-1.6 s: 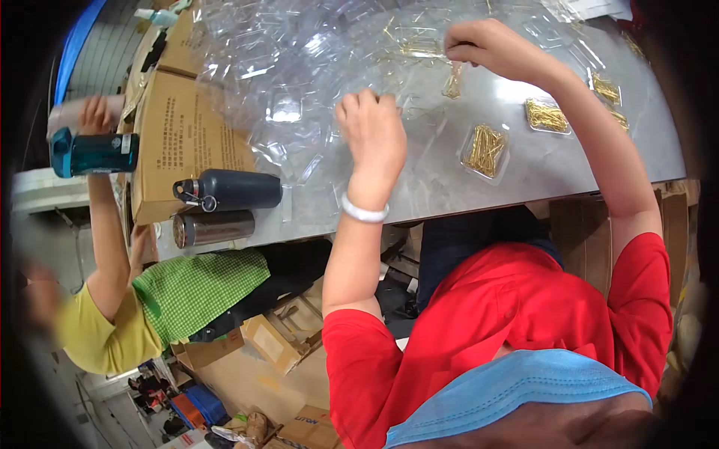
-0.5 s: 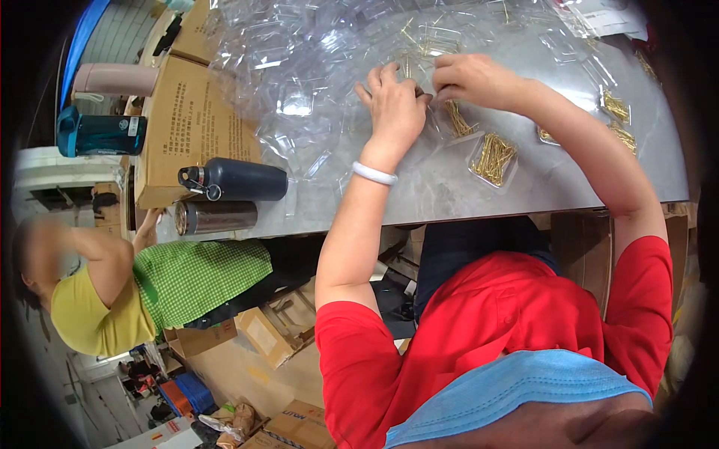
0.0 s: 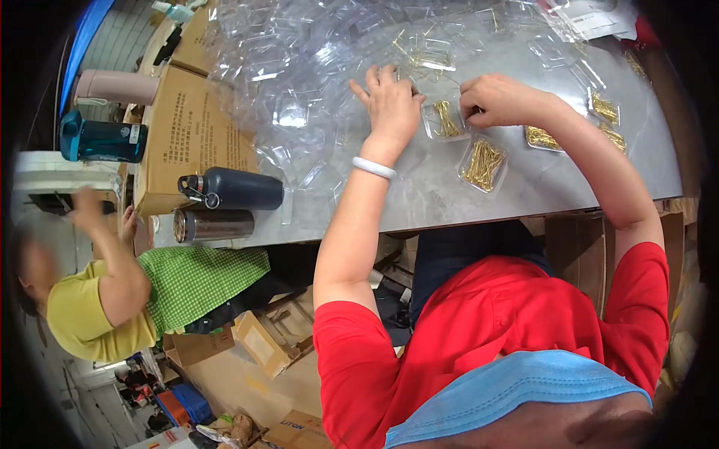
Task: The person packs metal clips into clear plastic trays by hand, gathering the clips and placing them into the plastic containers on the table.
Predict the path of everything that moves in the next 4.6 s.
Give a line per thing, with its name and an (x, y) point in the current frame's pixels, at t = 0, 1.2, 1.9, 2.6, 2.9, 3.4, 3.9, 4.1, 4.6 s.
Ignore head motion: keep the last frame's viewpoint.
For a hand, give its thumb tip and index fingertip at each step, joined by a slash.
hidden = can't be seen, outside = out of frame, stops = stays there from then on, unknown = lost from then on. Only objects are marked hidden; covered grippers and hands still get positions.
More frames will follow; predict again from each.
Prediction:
bunch of gold metal clips: (422, 58) (422, 58) (422, 58) (422, 58) (401, 67) hidden hidden hidden hidden
left hand: (422, 98)/(412, 96) (432, 96)/(424, 90) (398, 93)/(391, 88) (386, 106)/(384, 99) (370, 120)/(370, 111) (370, 117)/(373, 109) (365, 106)/(369, 98) (366, 97)/(369, 90) (355, 97)/(357, 92)
right hand: (478, 121)/(477, 116) (475, 106)/(472, 101) (459, 60)/(459, 57) (451, 70)/(442, 66) (432, 70)/(408, 64) (410, 69)/(396, 61) (476, 87)/(466, 81) (470, 63)/(460, 58) (434, 99)/(419, 87)

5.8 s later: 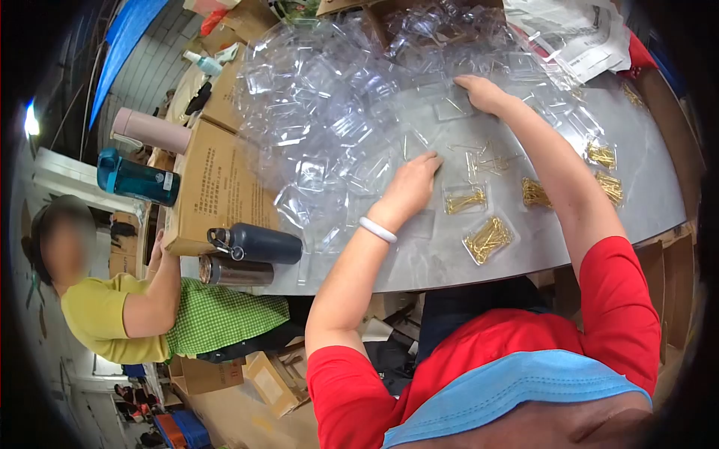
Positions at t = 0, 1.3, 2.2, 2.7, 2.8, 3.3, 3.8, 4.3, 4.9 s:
bunch of gold metal clips: (483, 161) (483, 161) (483, 161) (483, 161) (483, 161) (479, 155) (473, 148) stops
left hand: (432, 169)/(440, 158) (426, 225)/(428, 214) (449, 148)/(449, 137) (454, 144)/(460, 133) (438, 151)/(442, 142) (434, 167)/(435, 167) (453, 168)/(449, 135) (450, 161)/(446, 155) (457, 153)/(456, 133)
right hand: (471, 88)/(454, 76) (453, 95)/(450, 81) (518, 123)/(506, 120) (499, 146)/(498, 133) (500, 150)/(497, 129) (499, 160)/(482, 133) (488, 160)/(496, 127) (493, 143)/(484, 133) (490, 141)/(477, 135)

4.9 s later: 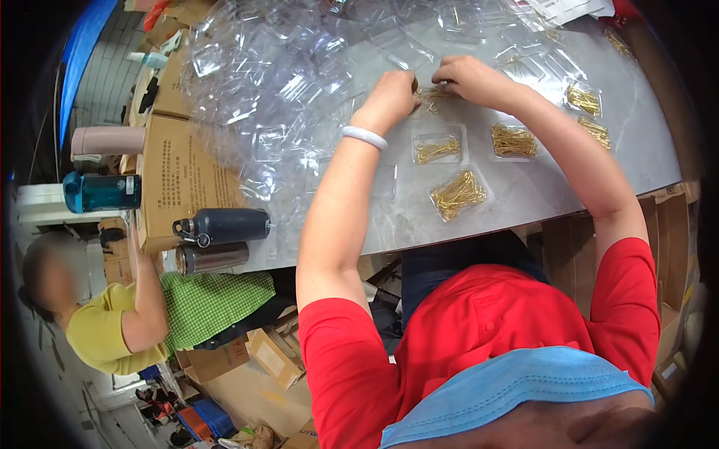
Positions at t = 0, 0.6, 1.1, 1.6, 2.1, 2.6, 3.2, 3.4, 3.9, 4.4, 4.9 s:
bunch of gold metal clips: (430, 97) (433, 98) (433, 98) (441, 103) (439, 96) (437, 91) (424, 67) (416, 80) (437, 93) (461, 113) (486, 128)
left hand: (418, 102)/(415, 81) (429, 110)/(419, 89) (426, 114)/(413, 82) (430, 113)/(421, 94) (433, 111)/(422, 82) (408, 95)/(408, 88) (432, 59)/(446, 66) (406, 64)/(425, 65) (421, 72)/(434, 74) (452, 94)/(468, 85) (480, 112)/(493, 108)
right hand: (452, 86)/(437, 81) (449, 106)/(440, 76) (453, 90)/(438, 77) (465, 87)/(462, 80) (449, 107)/(447, 85) (459, 98)/(461, 91) (432, 80)/(442, 79) (436, 73)/(437, 70) (468, 112)/(470, 97) (482, 107)/(479, 85) (469, 112)/(446, 94)

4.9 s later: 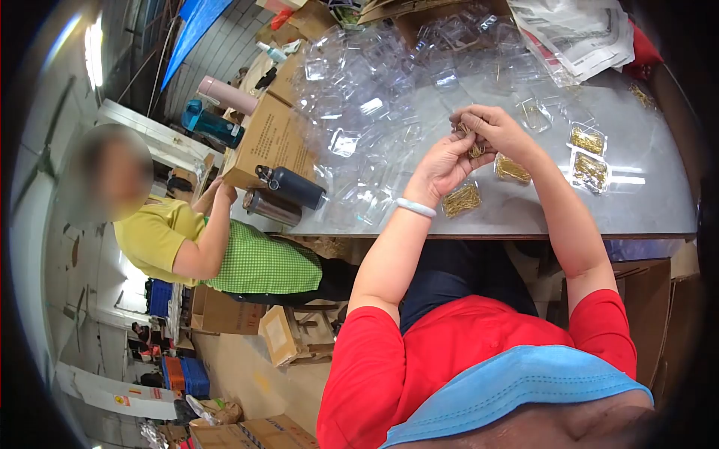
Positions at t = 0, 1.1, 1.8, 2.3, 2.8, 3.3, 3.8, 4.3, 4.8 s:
left hand: (469, 129)/(484, 130) (468, 135)/(478, 142) (474, 129)/(486, 132) (468, 134)/(480, 140) (467, 133)/(472, 131) (460, 122)/(467, 133) (454, 124)/(467, 136) (452, 120)/(458, 133) (456, 113)/(464, 132)
right hand: (462, 129)/(454, 119) (471, 128)/(459, 113) (470, 119)/(454, 105) (469, 122)/(464, 116) (471, 111)/(468, 106) (468, 119)/(478, 123) (469, 113)/(473, 117) (469, 110)/(477, 119) (476, 103)/(484, 115)

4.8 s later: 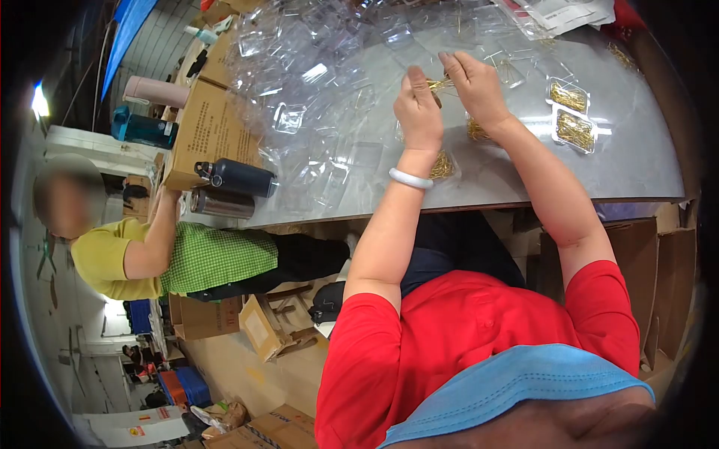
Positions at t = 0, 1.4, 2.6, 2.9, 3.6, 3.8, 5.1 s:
left hand: (418, 70)/(429, 91) (426, 72)/(433, 90) (427, 79)/(438, 87) (429, 87)/(433, 89) (426, 87)/(434, 90) (425, 84)/(440, 95) (411, 89)/(407, 82)

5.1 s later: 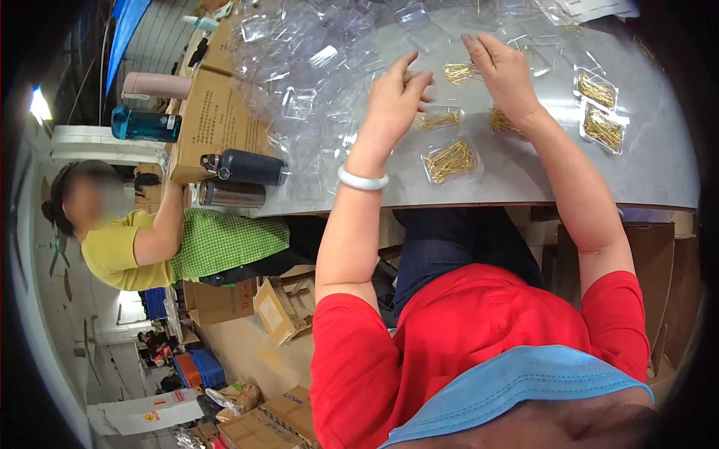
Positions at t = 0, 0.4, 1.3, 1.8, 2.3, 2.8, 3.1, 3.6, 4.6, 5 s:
bunch of gold metal clips: (460, 73) (445, 75) (422, 100) (425, 105) (429, 98) stops
clear plastic tray with gold clips: (439, 118) (439, 119) (434, 109) (434, 111) (434, 104) (428, 98) stops
left hand: (430, 75)/(424, 67) (420, 102)/(415, 93) (420, 101)/(423, 101) (427, 100)/(425, 101) (426, 99)/(424, 101) (421, 95)/(419, 95) (415, 93)/(415, 92) stops
right hand: (466, 39)/(480, 57) (464, 48)/(481, 65) (445, 82)/(461, 82) (455, 83)/(457, 79) (466, 77)/(463, 68) (515, 45)/(514, 42) (541, 48)/(528, 38) (528, 36)/(528, 34) (538, 63)/(540, 59) (538, 62)/(544, 60)

